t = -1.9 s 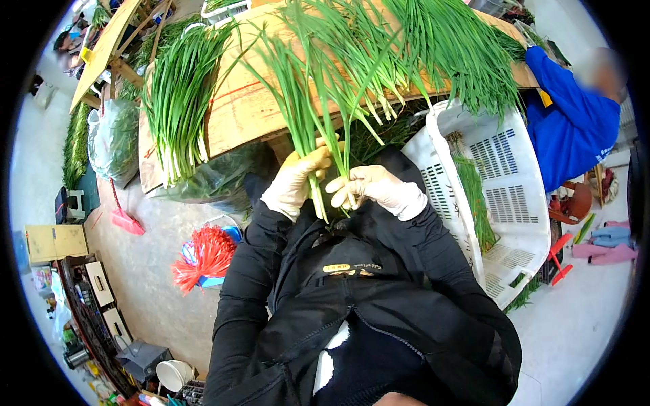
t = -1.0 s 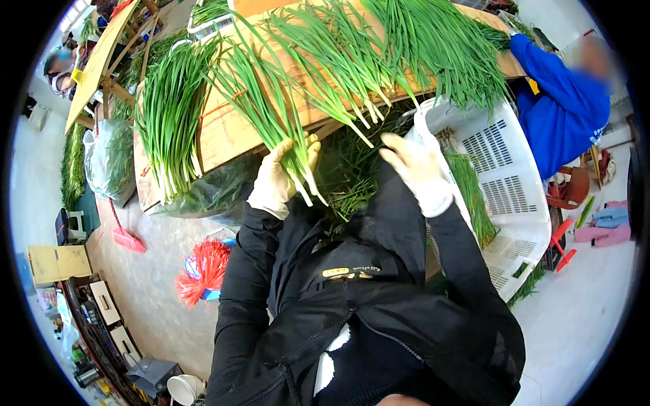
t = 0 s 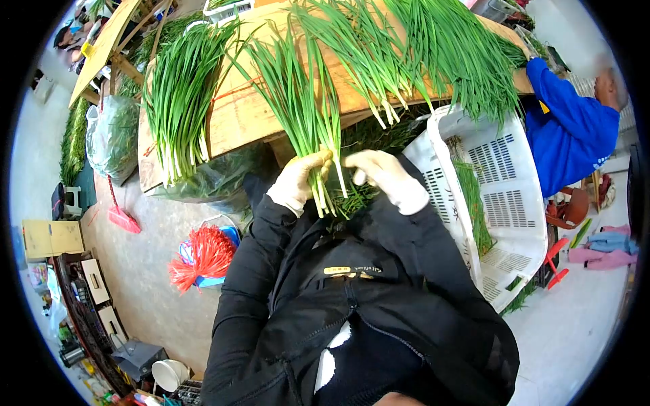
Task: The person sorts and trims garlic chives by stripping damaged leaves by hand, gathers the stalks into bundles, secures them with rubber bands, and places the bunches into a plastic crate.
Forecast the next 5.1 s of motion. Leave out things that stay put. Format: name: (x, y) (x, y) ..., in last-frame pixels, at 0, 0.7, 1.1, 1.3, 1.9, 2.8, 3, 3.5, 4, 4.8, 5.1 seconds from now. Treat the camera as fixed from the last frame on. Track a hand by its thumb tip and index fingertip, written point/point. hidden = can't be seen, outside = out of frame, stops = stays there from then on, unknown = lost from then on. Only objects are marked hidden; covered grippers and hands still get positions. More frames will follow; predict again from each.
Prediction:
bunch of garlic chives: (298, 112) (295, 114) (293, 108) (291, 111) (290, 96) (275, 101) (283, 103) (295, 109) (273, 107) (300, 110) (295, 108)
garlic chive stalk: hidden (362, 87) (348, 106) (342, 129) hidden hidden hidden hidden hidden hidden hidden
garlic chive stalk: hidden hidden hidden hidden hidden (349, 95) (335, 110) (329, 121) hidden hidden hidden
left hand: (323, 152)/(328, 153) (319, 159)/(325, 157) (323, 156)/(331, 137) (325, 149)/(334, 138) (333, 127)/(330, 118) (309, 136)/(321, 132) (319, 141)/(327, 133) (330, 152)/(335, 139) (314, 137)/(317, 130) (332, 148)/(336, 141) (331, 152)/(334, 144)
right hand: (356, 164)/(351, 166) (392, 138)/(386, 135) (356, 164)/(346, 171) (359, 171)/(336, 186) (368, 191)/(376, 199) (374, 136)/(370, 150) (357, 160)/(353, 169) (343, 175)/(340, 188) (368, 219)/(378, 219) (354, 166)/(348, 164) (355, 225)/(358, 226)

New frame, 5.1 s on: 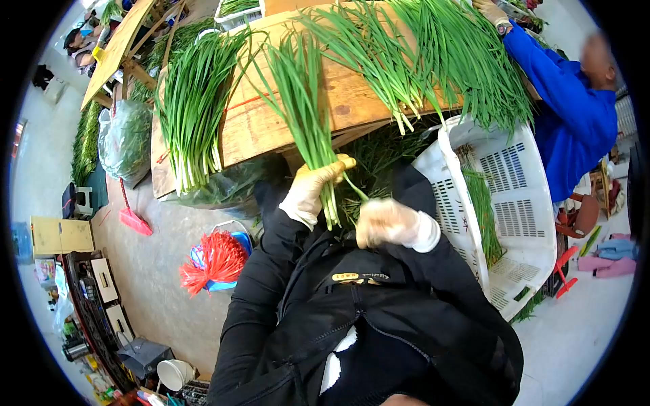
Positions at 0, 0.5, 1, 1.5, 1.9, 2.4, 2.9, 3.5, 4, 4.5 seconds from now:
bunch of garlic chives: (307, 120) (302, 118) (286, 120) (298, 122) (294, 117) (299, 115) (304, 125) stops
small handful of garlic chive stalks: hidden (386, 83) (351, 113) (343, 132) (333, 132) (340, 133) (331, 139) (333, 139) (336, 140) (339, 140)
left hand: (341, 164)/(345, 156) (327, 159)/(338, 147) (322, 151)/(328, 152) (336, 159)/(338, 157) (334, 152)/(337, 148) (338, 149)/(341, 147) (339, 161)/(339, 153) (341, 160)/(344, 154) stops
right hand: (363, 237)/(366, 238) (393, 126)/(409, 130) (378, 170)/(384, 163) (354, 181)/(356, 184) (394, 203)/(397, 203) (357, 193)/(364, 179) (350, 188)/(346, 201) (350, 191)/(354, 190) (355, 193)/(355, 179) (366, 214)/(373, 212)

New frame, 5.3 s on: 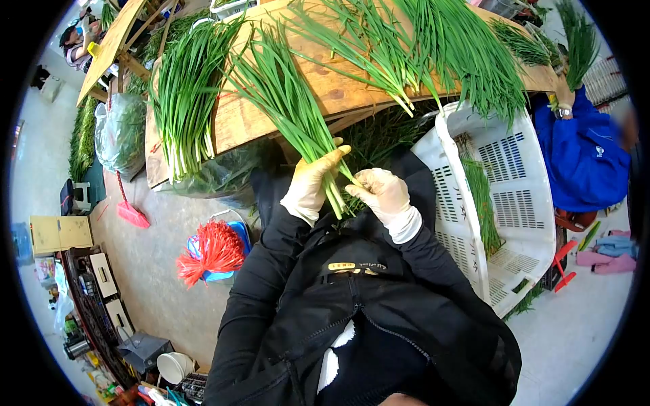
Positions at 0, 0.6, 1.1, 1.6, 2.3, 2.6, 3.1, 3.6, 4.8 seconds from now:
bunch of garlic chives: (297, 114) (295, 119) (287, 110) (321, 135) outside (213, 45) (186, 86) (192, 87) hidden
left hand: (337, 152)/(339, 142) (332, 158)/(336, 144) (325, 147)/(331, 131) (354, 210)/(357, 211) (309, 84)/(269, 42) (218, 74)/(184, 34) (177, 116)/(184, 102) (213, 120)/(215, 114) (246, 129)/(236, 85)
right hand: (353, 187)/(361, 181) (356, 181)/(344, 185) (355, 196)/(348, 212) (327, 153)/(299, 156) (234, 25)/outside (202, 24)/(201, 26) (205, 76)/(182, 79) (225, 160)/(221, 155) (272, 114)/(266, 108)

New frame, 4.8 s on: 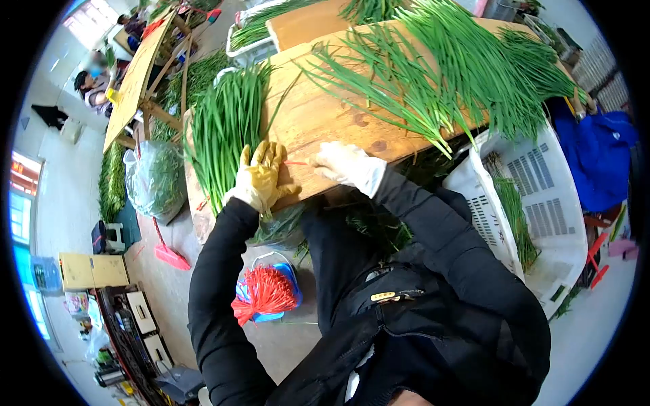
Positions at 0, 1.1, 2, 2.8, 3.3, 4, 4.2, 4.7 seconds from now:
bunch of garlic chives: hidden (387, 161) (351, 161) (376, 168) (351, 141) (348, 166) (373, 159) (397, 166)
small handful of garlic chive stalks: hidden hidden hidden hidden hidden (433, 99) (430, 139) (416, 165)
left hand: (296, 188)/(280, 145) (409, 198)/(412, 196) (373, 179)/(381, 171) (391, 198)/(395, 195) (371, 168)/(371, 158) (356, 195)/(374, 197) (392, 179)/(404, 177) (418, 204)/(416, 193)
right hand: (319, 171)/(313, 166) (416, 226)/(424, 208) (431, 218)/(435, 205) (405, 212)/(401, 219) (418, 256)/(426, 252) (458, 140)/(461, 140) (450, 176)/(453, 181) (419, 229)/(419, 232)

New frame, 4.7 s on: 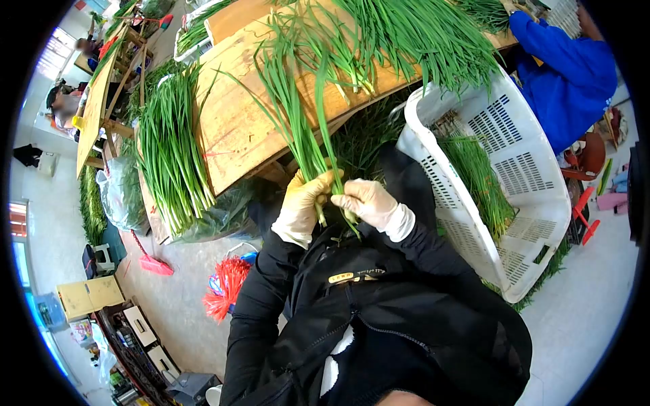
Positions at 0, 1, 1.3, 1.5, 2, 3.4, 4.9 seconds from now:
bunch of garlic chives: (301, 137) (284, 140) (265, 131) (265, 128) (283, 126) (263, 139) (253, 130)
garlic chive stalk: hidden (318, 87) (321, 86) (315, 87) (315, 140) hidden hidden
left hand: (328, 173)/(330, 162) (311, 167)/(325, 147) (302, 159)/(303, 141) (295, 151)/(309, 147) (316, 158)/(320, 147) (288, 169)/(295, 152) (282, 146)/(282, 135)
right hand: (338, 199)/(341, 202) (337, 179)/(336, 190) (347, 133)/(367, 141) (343, 130)/(337, 144) (326, 179)/(328, 185) (363, 155)/(365, 156) (341, 194)/(346, 189)

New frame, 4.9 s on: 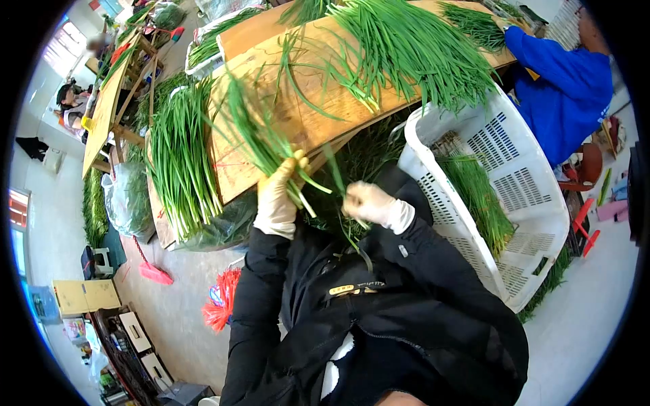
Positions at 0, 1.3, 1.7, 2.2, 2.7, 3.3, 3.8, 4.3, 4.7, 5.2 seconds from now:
bunch of garlic chives: (264, 142) (292, 146) (293, 149) (281, 138) (294, 139) (215, 37) (338, 158) (200, 118) (271, 97) (269, 95)
garlic chive stalk: hidden (348, 101) (348, 101) (345, 96) (325, 154) hidden hidden hidden hidden hidden
left hand: (290, 158)/(291, 149) (323, 174)/(327, 163) (326, 178)/(326, 169) (298, 171)/(307, 154) (326, 172)/(324, 161) (242, 74)/(234, 67) (274, 227)/(282, 205) (191, 198)/(198, 181) (291, 123)/(301, 121) (296, 122)/(304, 119)
right hand: (344, 207)/(349, 203) (344, 203)/(341, 219) (338, 220)/(350, 222) (367, 113)/(362, 130) (337, 189)/(349, 194) (376, 252)/(387, 253) (407, 177)/(413, 183) (409, 142)/(411, 147) (346, 80)/(351, 85) (330, 48)/(331, 48)

